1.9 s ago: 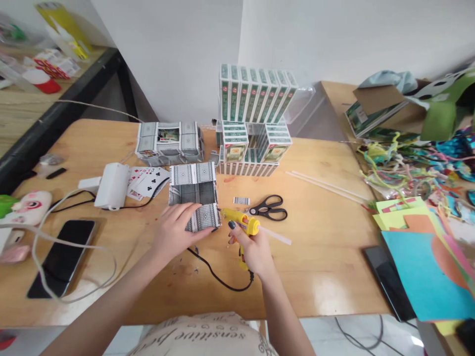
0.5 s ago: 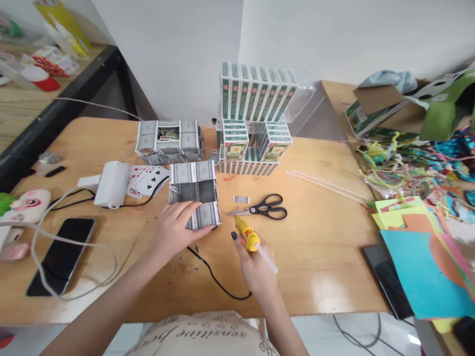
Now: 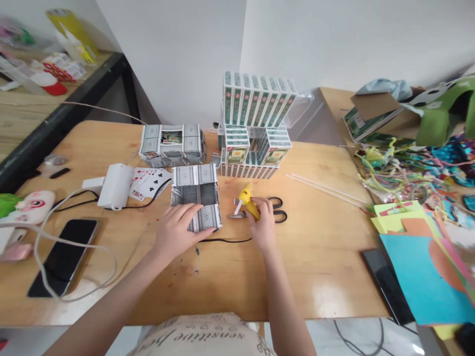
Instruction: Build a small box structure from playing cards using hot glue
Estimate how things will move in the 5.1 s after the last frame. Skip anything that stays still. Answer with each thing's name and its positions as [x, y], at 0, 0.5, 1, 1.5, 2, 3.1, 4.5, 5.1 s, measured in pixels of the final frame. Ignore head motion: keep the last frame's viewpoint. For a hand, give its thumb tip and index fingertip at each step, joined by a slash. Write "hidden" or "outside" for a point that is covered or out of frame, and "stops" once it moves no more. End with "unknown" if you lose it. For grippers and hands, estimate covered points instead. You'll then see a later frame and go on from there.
right hand: [250, 211]/[251, 202] [257, 221]/[250, 211] [225, 235]/[218, 216] [222, 237]/[214, 216] [220, 236]/[214, 217] [223, 233]/[231, 204] [223, 260]/[230, 226] [231, 247]/[236, 219]

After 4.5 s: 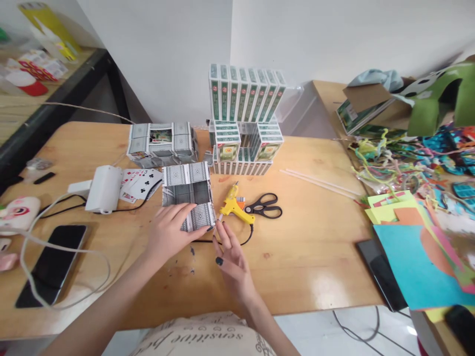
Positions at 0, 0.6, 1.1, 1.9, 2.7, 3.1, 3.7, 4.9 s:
right hand: [216, 259]/[223, 224] [225, 246]/[229, 217] [220, 248]/[228, 218] [212, 234]/[227, 201] [222, 250]/[226, 220] [210, 245]/[219, 209] [237, 230]/[238, 219] [233, 218]/[232, 211]

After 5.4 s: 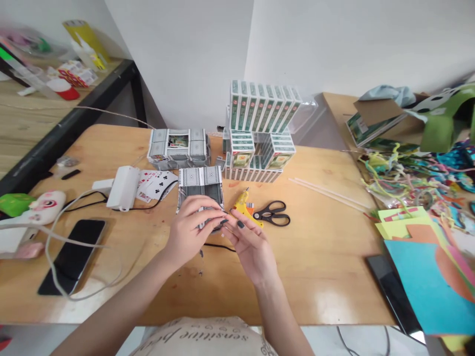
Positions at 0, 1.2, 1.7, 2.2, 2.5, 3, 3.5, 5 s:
left hand: [220, 217]/[226, 216] [211, 223]/[215, 222] [196, 215]/[199, 214] [198, 217]/[202, 219] [197, 217]/[200, 219] [194, 210]/[198, 212] [209, 227]/[212, 229] [207, 229]/[205, 211]
right hand: [240, 225]/[235, 213] [227, 229]/[226, 214] [220, 229]/[218, 215] [220, 228]/[218, 216] [217, 230]/[216, 217] [219, 229]/[220, 217] [211, 229]/[222, 219] [245, 223]/[245, 209]

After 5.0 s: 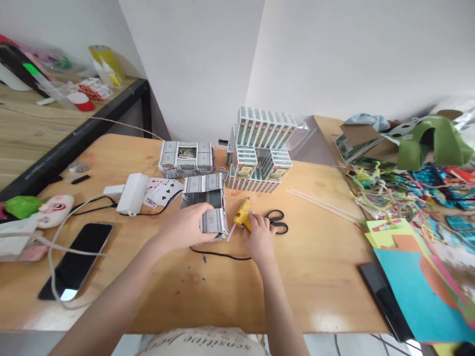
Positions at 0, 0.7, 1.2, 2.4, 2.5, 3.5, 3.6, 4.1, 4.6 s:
yellow hot glue gun: [243, 215] [266, 226] [262, 234] [252, 222] [252, 221] [252, 219] [252, 219] [251, 223] [251, 226]
open playing-card box with dark interior: [204, 204] [205, 202] [206, 205] [193, 206] stops
left hand: [214, 233]/[212, 216] [234, 213]/[217, 205] [227, 209]/[217, 215] [217, 202]/[214, 212] [216, 202]/[214, 212] [217, 202]/[212, 210] [217, 202]/[212, 210] stops
right hand: [247, 230]/[247, 216] [261, 233]/[264, 230] [265, 239]/[256, 244] [251, 223]/[246, 228] [251, 223]/[246, 228] [250, 222]/[245, 231] [250, 222]/[245, 232] [249, 226]/[245, 236] [248, 228]/[244, 238]

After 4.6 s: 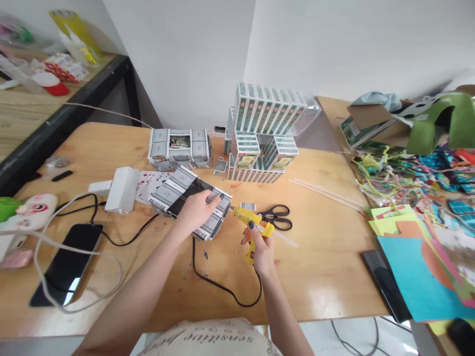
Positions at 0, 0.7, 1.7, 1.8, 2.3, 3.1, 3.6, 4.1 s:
yellow hot glue gun: [254, 222] [253, 225] [252, 230] [252, 230] [251, 233] [251, 235] [251, 237] [249, 240]
right hand: [251, 224]/[246, 234] [250, 226]/[246, 235] [248, 232]/[244, 242] [248, 233]/[244, 244] [246, 236]/[242, 249] [248, 236]/[242, 249] [246, 240]/[241, 254] [244, 243]/[241, 260]

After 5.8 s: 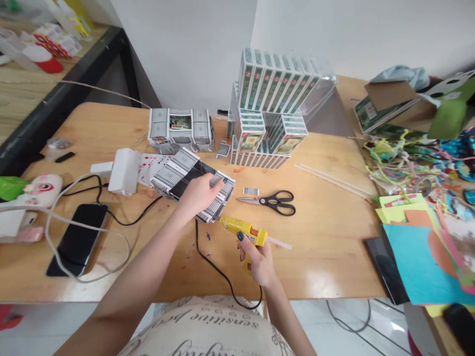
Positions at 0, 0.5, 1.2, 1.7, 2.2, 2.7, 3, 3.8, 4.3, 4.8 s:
yellow hot glue gun: [246, 231] [246, 232] [245, 234] [244, 233] [259, 205] [270, 186] stops

